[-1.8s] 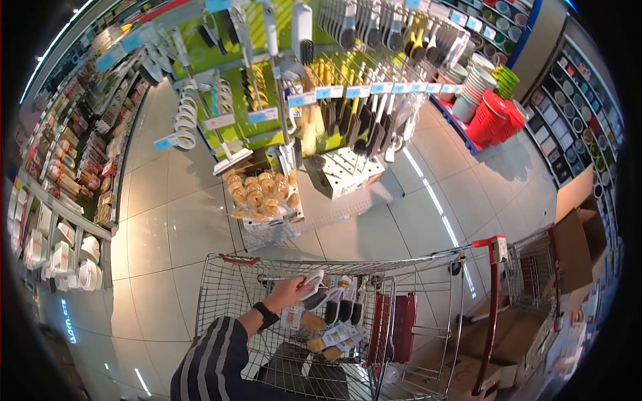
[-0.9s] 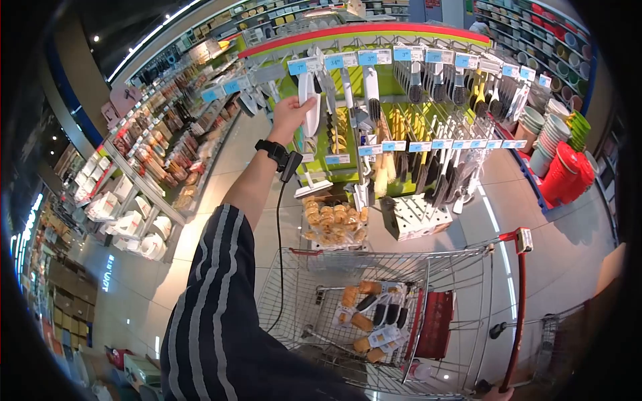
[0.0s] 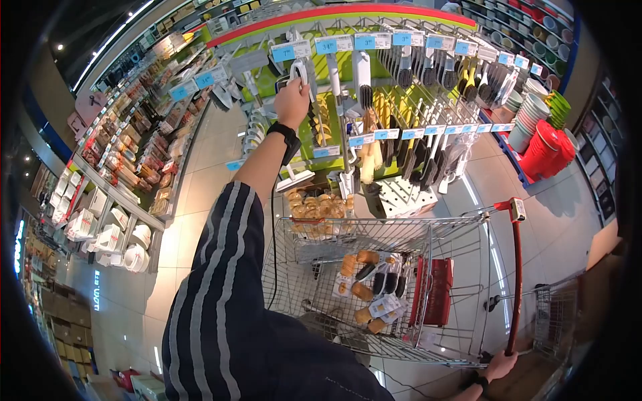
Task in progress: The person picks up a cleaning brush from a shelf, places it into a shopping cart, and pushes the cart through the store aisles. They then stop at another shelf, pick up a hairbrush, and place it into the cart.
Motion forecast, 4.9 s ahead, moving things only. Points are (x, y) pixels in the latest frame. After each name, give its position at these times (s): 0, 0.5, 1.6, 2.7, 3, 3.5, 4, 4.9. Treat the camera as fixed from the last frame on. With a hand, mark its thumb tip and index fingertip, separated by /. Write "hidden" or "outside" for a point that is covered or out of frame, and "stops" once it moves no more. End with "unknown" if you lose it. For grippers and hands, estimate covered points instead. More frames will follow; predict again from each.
white scrub brush with dark bristles: (298, 84) (300, 93) hidden hidden hidden hidden hidden (276, 192)
wire shopping cart with red handle: (389, 286) (386, 281) (382, 280) (370, 281) (358, 288) (341, 309) (333, 303) (272, 212)
left hand: (309, 87)/(303, 85) (304, 113)/(272, 95) (277, 164)/(274, 158) (276, 271)/(277, 267) (277, 275)/(278, 269) (281, 300)/(277, 289) (243, 259)/(250, 268) (245, 225)/(248, 227)
right hand: (507, 352)/(511, 352) (506, 351)/(510, 352) (511, 344)/(515, 345) (454, 355)/(468, 348) (406, 354)/(425, 351) (311, 359)/(333, 359) (297, 348)/(317, 358) (289, 207)/(300, 206)

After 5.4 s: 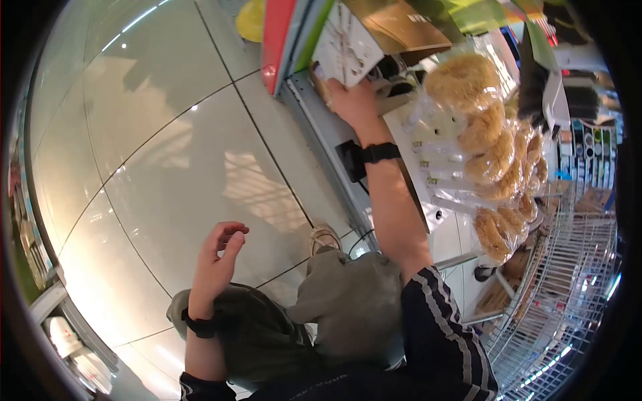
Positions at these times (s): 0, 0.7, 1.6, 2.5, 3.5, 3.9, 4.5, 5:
white scrub brush with dark bristles: (393, 80) (357, 77) (372, 79) (351, 339) hidden hidden hidden hidden
wire shopping cart with red handle: (552, 301) (552, 301) (552, 301) (552, 301) (552, 301) (552, 301) (552, 301) (599, 262)
left hand: (239, 234)/(242, 228) (237, 241)/(238, 233) (227, 259)/(225, 248) outside unknown
right hand: (330, 81)/(337, 63) (370, 30)/(350, 21) (377, 34)/(357, 26) (388, 320)/(381, 351) unknown

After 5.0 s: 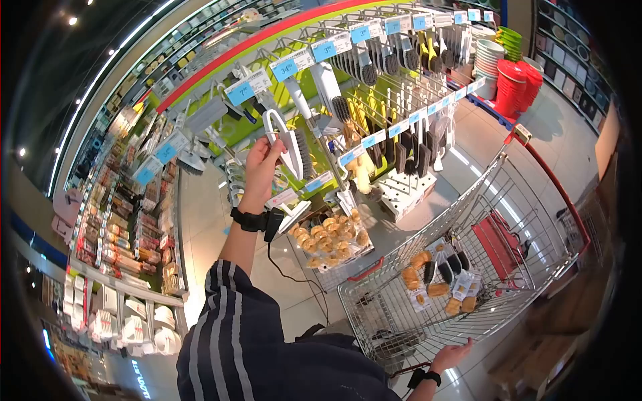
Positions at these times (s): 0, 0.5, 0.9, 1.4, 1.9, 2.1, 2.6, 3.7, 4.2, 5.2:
white scrub brush with dark bristles: (287, 145) (286, 194) (271, 268) (243, 292) (230, 265) (205, 242) (185, 191) (182, 185) (189, 182) hidden
wire shopping cart with red handle: (459, 263) (485, 233) (495, 241) (497, 249) (493, 262) (494, 266) (495, 266) (498, 280) stops
left hand: (277, 142)/(280, 138) (284, 184)/(281, 177) (255, 256)/(258, 248) (220, 282)/(225, 272) (204, 257)/(209, 246) (189, 227)/(194, 220) (170, 176)/(171, 173) (172, 165)/(169, 171) (191, 186)/(179, 187) (381, 329)/(368, 312)
right hand: (458, 348)/(471, 338) (510, 306)/(521, 289) (530, 309)/(538, 294) (529, 319)/(538, 300) (520, 340)/(530, 320) (518, 340)/(529, 324) (504, 344)/(512, 333) (504, 352)/(518, 341) (502, 354)/(514, 345) (446, 372)/(456, 373)

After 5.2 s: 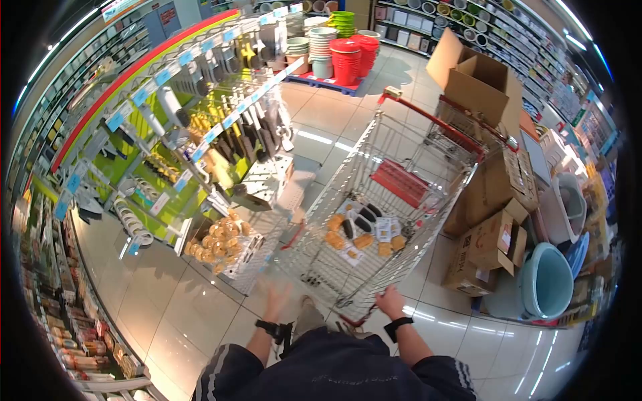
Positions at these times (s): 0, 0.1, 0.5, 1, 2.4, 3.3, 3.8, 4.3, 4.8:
wire shopping cart with red handle: (379, 206) (379, 211) (365, 239) (335, 307) outside outside outside (114, 396) (96, 371)
left hand: (289, 286)/(271, 279) (307, 292)/(290, 287) (292, 327)/(281, 320) (278, 384)/(268, 381) outside outside outside outside outside
right hand: (376, 294)/(388, 291) (369, 298)/(381, 296) (347, 337)/(351, 327) (444, 296)/(446, 289) outside outside outside (137, 385)/(134, 381) (122, 361)/(121, 359)

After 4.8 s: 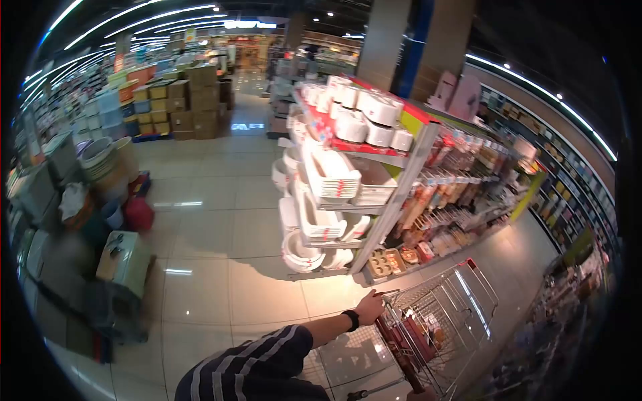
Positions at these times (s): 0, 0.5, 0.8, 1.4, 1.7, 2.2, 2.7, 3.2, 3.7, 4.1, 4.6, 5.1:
wire shopping cart with red handle: (433, 326) (480, 298) (505, 287) (524, 270) (533, 260) (541, 252) (549, 245) (552, 238) (554, 234) (557, 233) (559, 229) (557, 221)
left hand: (372, 315)/(373, 314) (429, 301)/(432, 299) (461, 290)/(462, 288) (497, 273)/(497, 272) (509, 262)/(509, 260) (522, 252)/(523, 250) (534, 246)/(534, 245) (540, 237)/(541, 236) (543, 231)/(543, 230) (546, 228)/(546, 227) (549, 226)/(549, 225) (549, 221)/(550, 219)
right hand: (417, 388)/(420, 390) (455, 359)/(457, 363) (486, 338)/(488, 342) (518, 313)/(520, 313) (527, 297)/(530, 297) (538, 280)/(540, 280) (547, 271)/(549, 272) (551, 259)/(552, 261) (552, 251)/(553, 253) (555, 247)/(556, 248) (557, 244)/(558, 245) (558, 237)/(559, 237)

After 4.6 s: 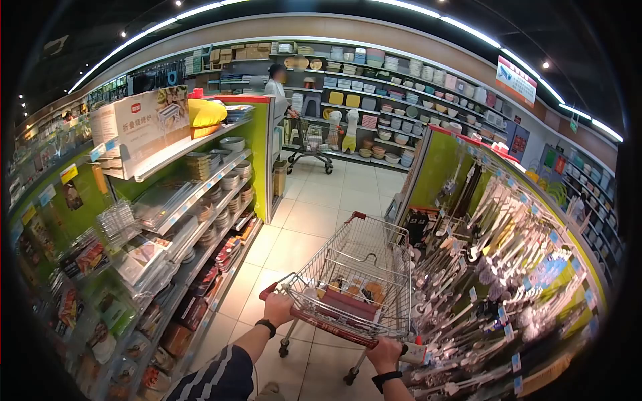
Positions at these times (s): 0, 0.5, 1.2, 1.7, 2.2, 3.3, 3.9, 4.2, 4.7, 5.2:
wire shopping cart with red handle: (351, 281) (337, 221) (352, 175) (354, 158) (351, 145) (343, 133) (334, 126) (324, 123) (310, 118) (291, 114)
left hand: (295, 310)/(290, 308) (302, 247)/(303, 240) (327, 193)/(326, 190) (334, 172)/(333, 170) (329, 153)/(329, 153) (335, 144)/(334, 144) (335, 137)/(333, 138) unknown
right hand: (370, 346)/(378, 345) (366, 276)/(369, 276) (373, 207)/(375, 206) (371, 181)/(373, 180) (360, 164)/(361, 163) (361, 145)/(362, 145) (354, 135)/(355, 135) unknown

